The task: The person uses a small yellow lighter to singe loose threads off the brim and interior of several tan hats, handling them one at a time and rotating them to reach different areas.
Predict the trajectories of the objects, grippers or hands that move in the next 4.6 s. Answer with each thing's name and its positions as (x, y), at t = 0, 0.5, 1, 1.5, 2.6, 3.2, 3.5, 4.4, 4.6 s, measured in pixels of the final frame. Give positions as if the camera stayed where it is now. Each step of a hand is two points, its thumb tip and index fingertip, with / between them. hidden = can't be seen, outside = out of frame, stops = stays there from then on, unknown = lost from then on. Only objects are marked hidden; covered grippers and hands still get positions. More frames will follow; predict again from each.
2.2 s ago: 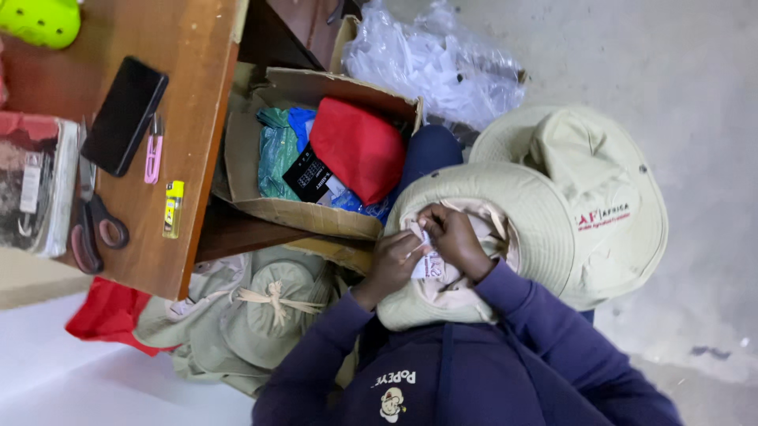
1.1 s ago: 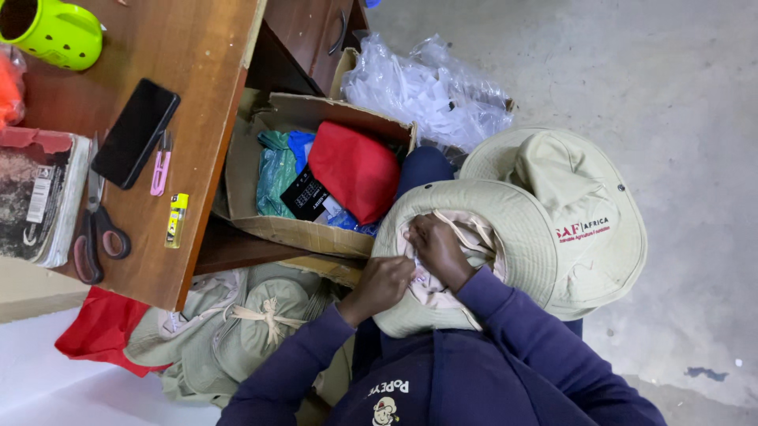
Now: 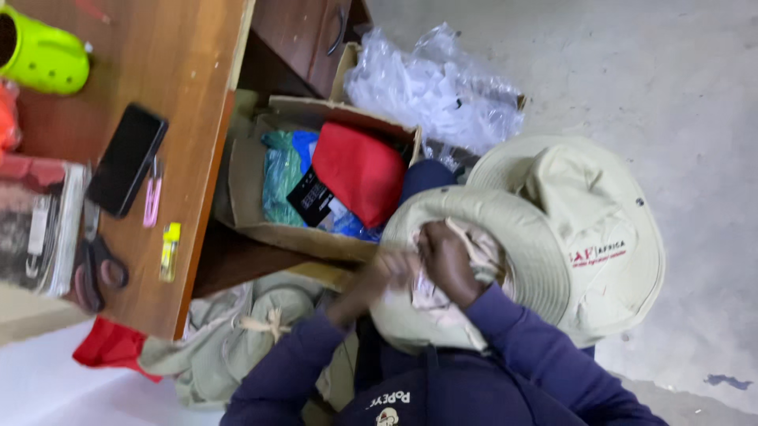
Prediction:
tan bucket hat: (471, 263) (465, 354) (453, 362) (477, 338) (334, 376) hidden hidden (327, 371) (327, 371)
tan bucket hat: (583, 227) (583, 227) (583, 227) (583, 227) (583, 227) (585, 222) (558, 219) (536, 245) (463, 250)
left hand: (431, 280)/(431, 278) (427, 142)/(420, 127) (426, 153)/(427, 131) (440, 298)/(456, 271) (370, 346)/(364, 350) (529, 222)/(539, 216) (519, 273)/(528, 269) (344, 247)/(347, 226) (195, 240)/(173, 226)
right hand: (419, 237)/(424, 239) (402, 351)/(412, 357) (403, 365)/(410, 373) (415, 339)/(418, 335) (549, 277)/(600, 243) (648, 305)/(660, 297) (711, 308)/(602, 244) (569, 293)/(551, 291) (523, 280)/(512, 258)

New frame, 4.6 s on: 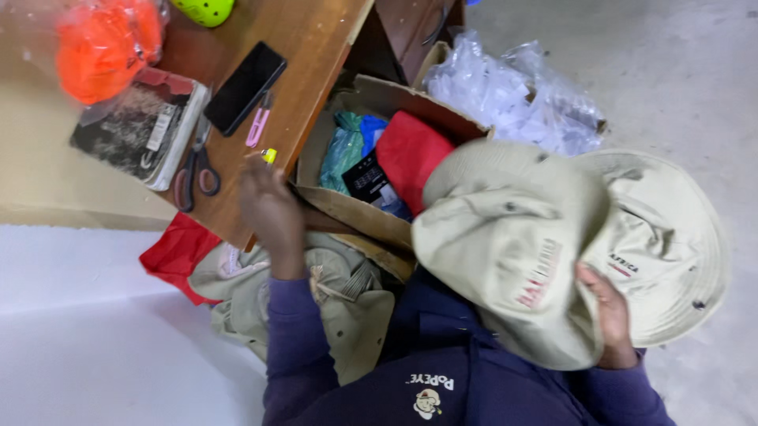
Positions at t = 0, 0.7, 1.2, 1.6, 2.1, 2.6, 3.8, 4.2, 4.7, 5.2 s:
tan bucket hat: (515, 248) (532, 276) (519, 292) (534, 290) (527, 293) (535, 291) stops
pink thread snips: (258, 122) (367, 125) (538, 299) (546, 309) (553, 311) (560, 312) (545, 313) (545, 317) (541, 310) (537, 308)
left hand: (281, 172)/(266, 154) (339, 165)/(347, 151) (507, 334)/(525, 307) (505, 336)/(518, 310) (513, 334)/(527, 315) (519, 335)/(528, 311) (512, 341)/(522, 312) (511, 339)/(521, 317) (508, 336)/(516, 306) (508, 334)/(517, 304)
right hand: (575, 288)/(566, 266) (558, 325)/(540, 294) (562, 348)/(554, 327) (563, 347)/(554, 333) (562, 349)/(557, 324) (559, 345)/(559, 318) (563, 365)/(551, 353) (553, 363)/(553, 350) (556, 356)/(549, 341) (559, 367)/(555, 353)

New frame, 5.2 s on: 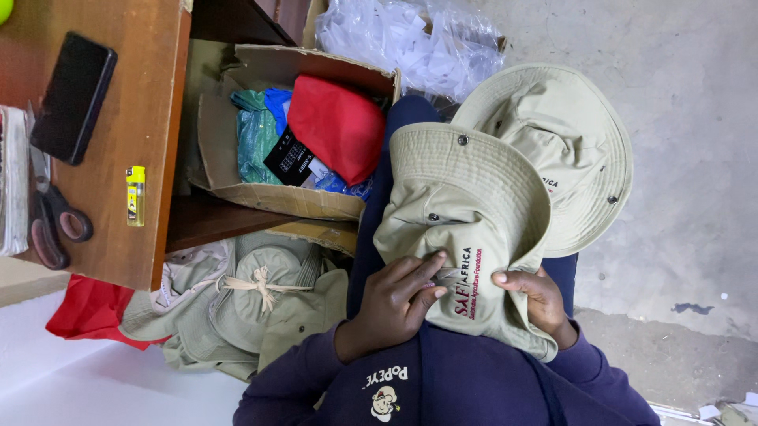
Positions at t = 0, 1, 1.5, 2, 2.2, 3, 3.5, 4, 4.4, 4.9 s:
right hand: (503, 292)/(498, 280) (500, 297)/(494, 285) (494, 294)/(489, 279) (491, 289)/(480, 277) (495, 289)/(485, 280) (506, 288)/(504, 256) (505, 286)/(504, 256) (506, 287)/(506, 261) (505, 289)/(504, 268) (500, 292)/(498, 278)

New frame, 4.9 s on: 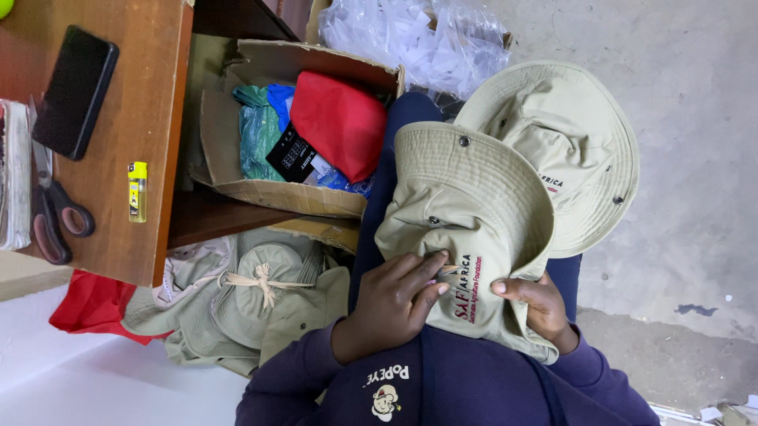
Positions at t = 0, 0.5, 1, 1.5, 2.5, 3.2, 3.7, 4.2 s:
pink thread snips: (438, 276) (443, 277) (446, 283) (442, 278) (442, 277) (445, 271) (452, 291) (454, 293)
left hand: (448, 284)/(452, 254) (445, 286)/(450, 260) (448, 289)/(454, 261) (444, 276)/(451, 261) (451, 280)/(459, 259) (445, 275)/(455, 254) (453, 297)/(459, 274) (454, 297)/(464, 271)
right hand: (502, 292)/(500, 277) (497, 297)/(495, 289) (495, 298)/(491, 290) (498, 302)/(495, 290) (494, 289)/(489, 247) (499, 292)/(495, 256) (488, 281)/(488, 239) (488, 282)/(476, 244)

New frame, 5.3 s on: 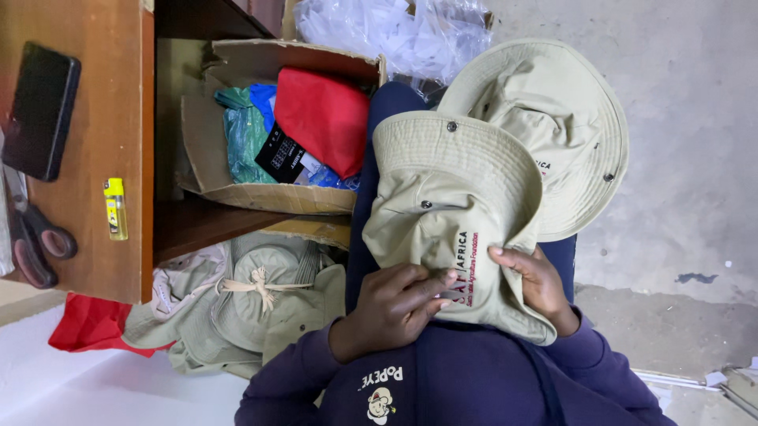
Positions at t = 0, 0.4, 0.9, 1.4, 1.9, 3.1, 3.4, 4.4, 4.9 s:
pink thread snips: (448, 293) (448, 295) (456, 292) (449, 282) (436, 296) (433, 294) (436, 295) (201, 225) (127, 225)
left hand: (449, 298)/(454, 275) (446, 300)/(455, 277) (454, 301)/(463, 276) (448, 288)/(457, 272) (436, 306)/(441, 292) (436, 300)/(439, 290) (439, 299)/(443, 292) (184, 213)/(208, 214) (99, 198)/(85, 193)
right hand: (495, 270)/(490, 253) (500, 269)/(491, 252) (491, 271)/(485, 254) (499, 282)/(477, 240) (476, 291)/(463, 252) (475, 290)/(460, 256) (473, 291)/(457, 257) (498, 263)/(489, 256) (513, 245)/(497, 221)

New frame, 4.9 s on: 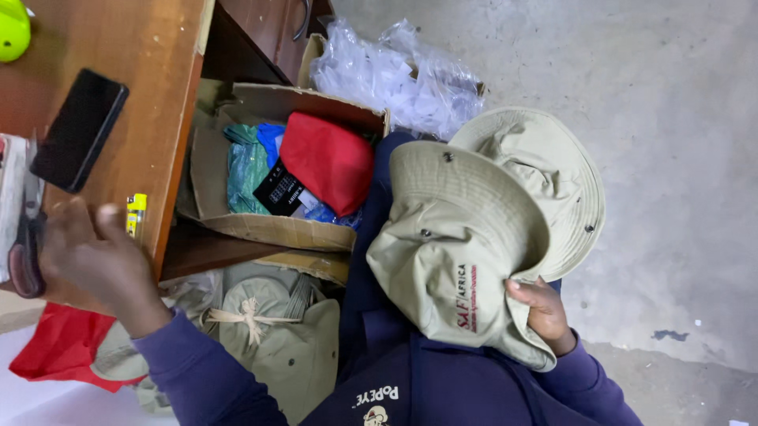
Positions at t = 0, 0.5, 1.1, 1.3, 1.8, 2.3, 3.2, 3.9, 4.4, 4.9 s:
tan bucket hat: (459, 246) (506, 205) (501, 205) (511, 199) (503, 202) (494, 206) (500, 208) (509, 207) (511, 205) (517, 205)
pink thread snips: (160, 237) (95, 235) stops
yellow lighter: (135, 217) (323, 238) (439, 270) (453, 261) (459, 257) (453, 262) (454, 263) (453, 258) (459, 264) (454, 267)
left hand: (120, 215)/(107, 209) (329, 261)/(332, 257) (437, 252)/(455, 277) (454, 266)/(473, 260) (453, 254)/(466, 266) (450, 244)/(458, 273) (450, 241)/(459, 271) (450, 242)/(451, 271) (456, 246)/(453, 277) (451, 254)/(439, 281)
right hand: (506, 284)/(492, 261) (516, 288)/(521, 261) (512, 281)/(519, 253) (520, 272)/(525, 240) (512, 281)/(519, 254) (498, 291)/(506, 269) (503, 291)/(513, 263) (512, 284)/(524, 257) (510, 281)/(525, 253) (523, 279)/(538, 252)

